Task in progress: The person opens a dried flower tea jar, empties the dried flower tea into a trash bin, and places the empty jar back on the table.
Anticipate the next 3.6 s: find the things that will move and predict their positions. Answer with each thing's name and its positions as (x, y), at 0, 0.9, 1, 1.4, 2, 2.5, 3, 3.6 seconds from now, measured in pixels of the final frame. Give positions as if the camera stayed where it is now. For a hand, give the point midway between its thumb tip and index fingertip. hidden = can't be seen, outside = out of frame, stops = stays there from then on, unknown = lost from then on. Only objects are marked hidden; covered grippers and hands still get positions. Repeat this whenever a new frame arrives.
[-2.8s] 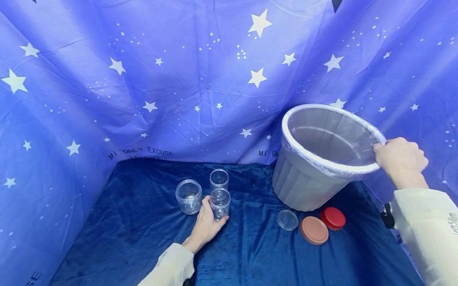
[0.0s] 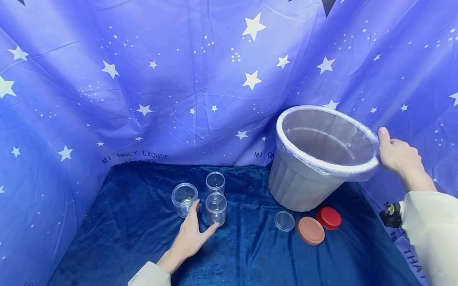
left hand: (213, 212) (207, 191) (207, 190) (206, 179) (212, 173) (218, 184) (225, 200) unknown
right hand: (396, 137) (362, 129) (355, 129) (324, 132) (279, 149) (255, 174) (253, 195) unknown

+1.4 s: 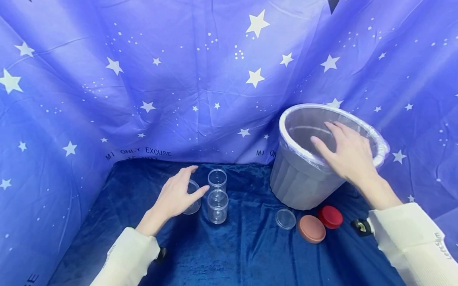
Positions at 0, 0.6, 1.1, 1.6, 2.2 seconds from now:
left hand: (208, 176) (214, 171) (220, 182) (227, 197) unknown
right hand: (327, 131) (281, 147) (258, 172) (255, 192) unknown

